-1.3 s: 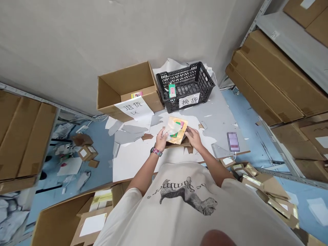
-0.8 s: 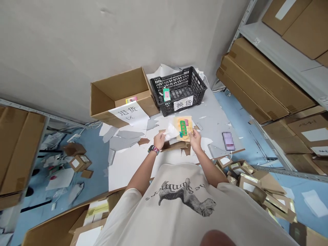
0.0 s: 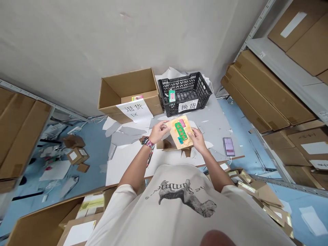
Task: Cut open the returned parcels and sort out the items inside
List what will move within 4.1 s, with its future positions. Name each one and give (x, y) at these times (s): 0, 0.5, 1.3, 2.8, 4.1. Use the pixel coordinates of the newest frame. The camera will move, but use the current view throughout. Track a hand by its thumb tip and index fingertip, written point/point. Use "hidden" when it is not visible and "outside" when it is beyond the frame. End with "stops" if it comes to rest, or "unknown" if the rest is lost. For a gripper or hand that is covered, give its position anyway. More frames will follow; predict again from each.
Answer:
yellow book with green title panel: (180, 132) (187, 137) (166, 129) (130, 100) hidden
translucent white packing wrap: hidden hidden (179, 139) (178, 142) (252, 175)
small open cardboard parcel box: (173, 145) (173, 145) (173, 145) (176, 140) (257, 176)
left hand: (172, 129)/(171, 123) (168, 139)/(171, 137) (152, 132)/(153, 134) (176, 144)/(178, 143) (235, 167)/(235, 164)
right hand: (188, 132)/(186, 129) (203, 132)/(201, 130) (187, 132)/(183, 127) (185, 143)/(186, 137) (269, 198)/(270, 206)

